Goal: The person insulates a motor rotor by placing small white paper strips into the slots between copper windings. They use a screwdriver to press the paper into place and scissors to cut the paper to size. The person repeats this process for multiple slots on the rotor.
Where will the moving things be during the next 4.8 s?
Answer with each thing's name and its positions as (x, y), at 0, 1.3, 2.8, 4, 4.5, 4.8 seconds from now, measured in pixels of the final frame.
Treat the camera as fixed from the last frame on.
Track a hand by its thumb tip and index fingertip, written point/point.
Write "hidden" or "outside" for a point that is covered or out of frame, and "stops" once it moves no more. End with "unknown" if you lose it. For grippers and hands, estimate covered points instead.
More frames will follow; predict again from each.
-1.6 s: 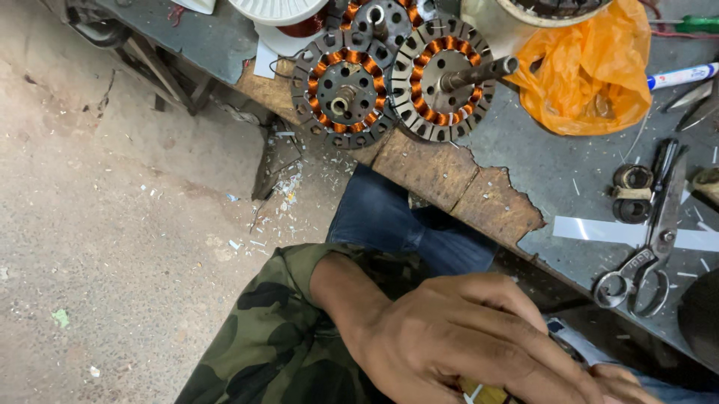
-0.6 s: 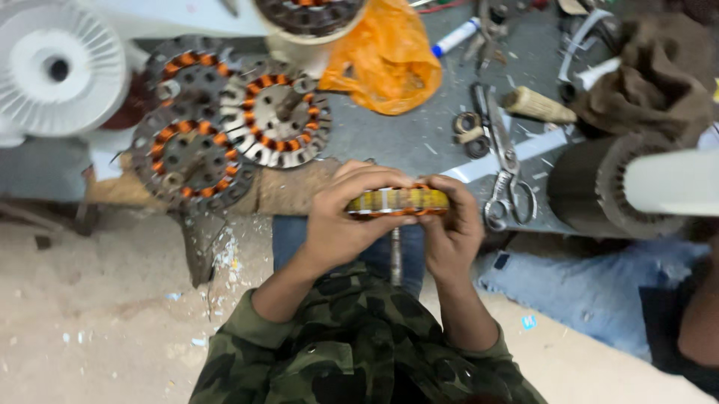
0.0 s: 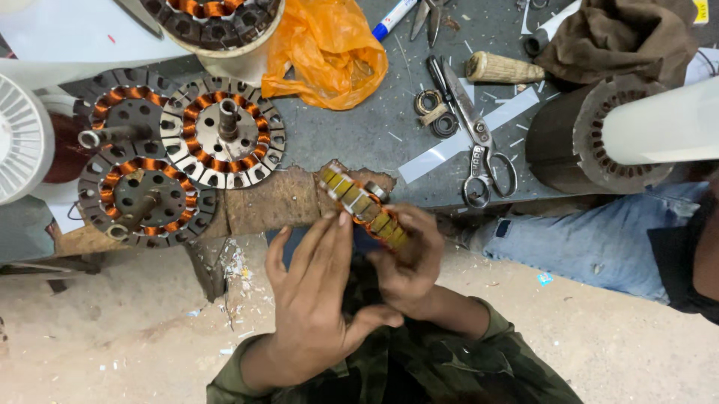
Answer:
yellow-rimmed rotor with copper windings: (364, 209) (372, 209) (375, 206) (381, 201) (381, 207) (382, 207)
black-handled screwdriver: (447, 97) (447, 97) (534, 201) (504, 231) (526, 204) (516, 225)
left hand: (397, 312)/(340, 222) (383, 232)/(367, 188) (405, 232)/(376, 180) (406, 218)/(390, 178) (405, 221)/(389, 184) (406, 222)/(388, 184)
right hand: (375, 252)/(405, 218) (464, 125)/(469, 118) (482, 207)/(517, 184) (445, 223)/(486, 213) (483, 204)/(510, 195) (465, 214)/(489, 215)

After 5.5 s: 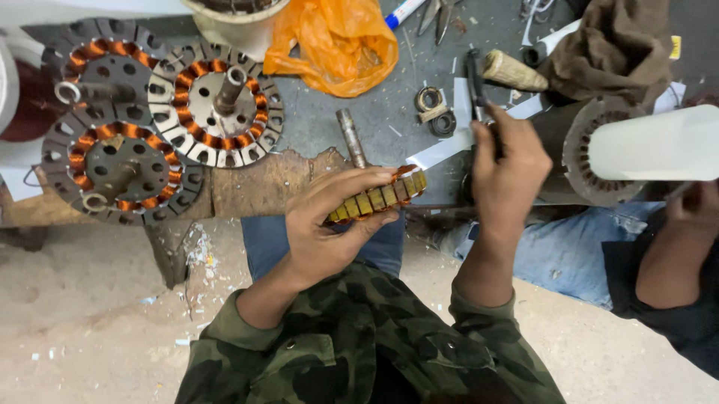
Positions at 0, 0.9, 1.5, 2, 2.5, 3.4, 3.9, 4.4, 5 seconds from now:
yellow-rimmed rotor with copper windings: (377, 198) (382, 198) (379, 189) (381, 187) (374, 189) (380, 196) (376, 217) (381, 219) (363, 207)
black-handled screwdriver: (479, 101) (459, 95) stops
small white paper piece: hidden (469, 272) (410, 209) (409, 201) (398, 201) (401, 199) (396, 225) (398, 223) (380, 212)
left hand: (394, 213)/(383, 178) (393, 216)/(385, 177) (395, 210)/(383, 169) (393, 206)/(384, 165) (386, 216)/(378, 167) (390, 224)/(383, 177) (400, 249)/(383, 198) (403, 250)/(387, 201) (371, 229)/(350, 192)
right hand: (487, 131)/(501, 115) (482, 283)/(488, 267) (413, 218)/(416, 216) (404, 212)/(406, 208) (403, 215)/(390, 199) (429, 233)/(398, 205) (388, 230)/(405, 189) (392, 234)/(408, 198) (467, 147)/(473, 134)

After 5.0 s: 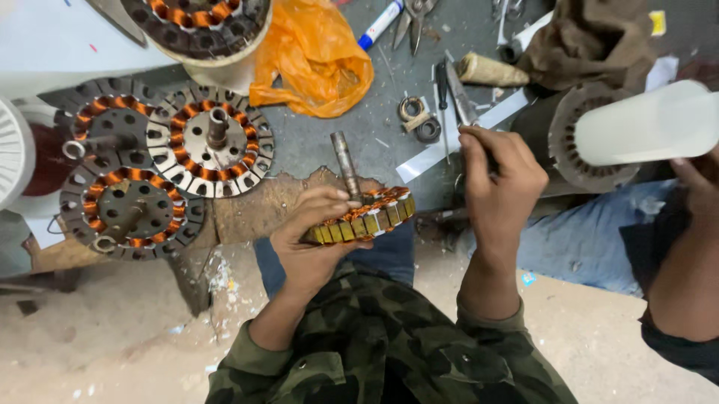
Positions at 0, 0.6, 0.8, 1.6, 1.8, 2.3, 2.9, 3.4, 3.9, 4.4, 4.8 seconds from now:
yellow-rimmed rotor with copper windings: (359, 220) (342, 204) (347, 203) (348, 199) (344, 193) (345, 193) (348, 197) (336, 191) (332, 176) (355, 172) (355, 172)
black-handled screwdriver: (443, 104) (499, 152) (526, 174) (452, 180) (448, 168) (489, 170) (458, 224) (400, 264) (371, 102) stops
large metal scissors: (466, 112) (466, 112) (466, 112) (466, 112) (466, 112) (466, 112) (466, 112) (466, 112) (466, 112) (474, 134) (499, 161)
long white paper strip: (455, 137) (455, 137) (455, 137) (455, 137) (455, 137) (455, 137) (455, 137) (455, 137) (455, 137) (455, 137) (462, 156)
left hand: (371, 240)/(344, 206) (369, 226)/(345, 180) (375, 235)/(347, 178) (385, 217)/(356, 172) (378, 207)/(351, 170) (375, 207)/(353, 174) (371, 220)/(349, 183) (359, 207)/(336, 172) (332, 165)/(313, 135) (413, 229)/(422, 190) (405, 230)/(420, 207)
right hand: (455, 149)/(459, 136) (468, 149)/(481, 144) (473, 175)/(500, 168) (406, 190)/(439, 172) (401, 179)/(442, 171) (456, 180)/(478, 167) (424, 226)/(439, 215) (370, 221)/(382, 220) (384, 134)/(393, 112) (476, 186)/(487, 152) (503, 213)/(526, 163)

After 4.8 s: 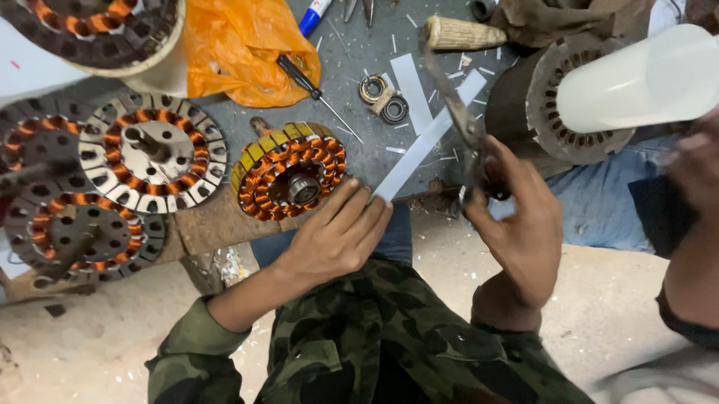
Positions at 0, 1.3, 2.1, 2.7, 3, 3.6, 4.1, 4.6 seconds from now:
yellow-rimmed rotor with copper windings: (289, 172) (289, 172) (289, 172) (289, 172) (289, 172) (284, 176) (299, 221) (303, 223)
large metal scissors: (472, 137) (432, 218) (449, 202) (436, 111) (424, 110) stops
long white paper strip: (429, 137) (459, 159) (402, 122) stops
small white paper piece: hidden hidden (389, 204) (386, 220) (382, 220) (388, 198) (329, 236) (325, 240)
left hand: (373, 224)/(386, 199) (403, 200)/(393, 173) (393, 208)/(386, 179) (371, 228)/(375, 205) (374, 231)/(372, 203) (297, 186)/(271, 142) (312, 246)/(285, 208) (317, 251)/(293, 211)
right hand: (479, 196)/(497, 140) (444, 285)/(420, 204) (433, 253)/(435, 191) (425, 167)/(436, 102) (399, 218)/(398, 205) (393, 198)/(405, 189) (345, 256)/(332, 241) (335, 255)/(319, 246)

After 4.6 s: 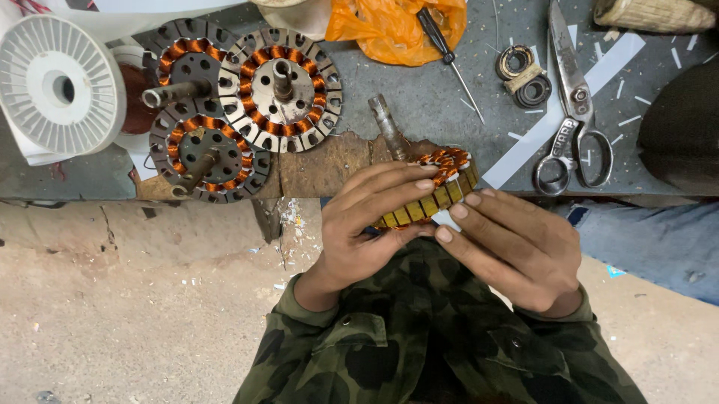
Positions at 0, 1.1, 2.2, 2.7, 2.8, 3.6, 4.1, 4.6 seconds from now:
yellow-rimmed rotor with copper windings: (425, 196) (430, 198) (434, 219) (434, 215) (434, 215) (411, 188) (412, 191) (427, 180)
black-handled screwdriver: (448, 57) (448, 57) (448, 57) (448, 57) (448, 57) (445, 63) (622, 139) (606, 183)
left hand: (433, 228)/(426, 182) (438, 229)/(429, 182) (451, 260)/(437, 206) (453, 255)/(439, 198) (454, 254)/(440, 199) (423, 210)/(401, 170) (432, 228)/(413, 165) (439, 211)/(402, 177)
right hand: (451, 237)/(442, 225) (458, 243)/(447, 220) (446, 252)/(458, 194) (442, 241)/(458, 193) (441, 236)/(458, 192) (465, 97)/(476, 84) (553, 136)/(592, 124) (559, 178)/(598, 162)

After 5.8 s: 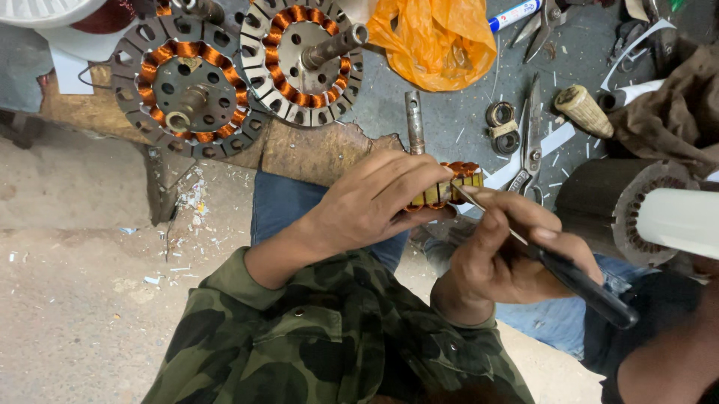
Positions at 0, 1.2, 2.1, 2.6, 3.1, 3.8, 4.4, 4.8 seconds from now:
yellow-rimmed rotor with copper windings: (438, 189) (427, 192) (424, 192) (435, 191) (442, 187) (444, 192) (439, 180) (431, 161)
black-handled screwdriver: (534, 249) (554, 179) (534, 140) (560, 217) (556, 216) (574, 228) (617, 224) (470, 116)
left hand: (439, 217)/(445, 166) (442, 217)/(440, 171) (439, 214)/(437, 169) (446, 228)/(452, 164) (454, 214)/(465, 166) (454, 210)/(463, 174) (450, 191)/(456, 153) (436, 152)/(432, 111)
right hand: (500, 209)/(552, 233) (520, 166)/(567, 157) (509, 142)/(557, 122) (521, 214)/(550, 201) (509, 201)/(539, 206) (528, 212)/(550, 217) (560, 195)/(579, 195) (490, 148)/(512, 127)

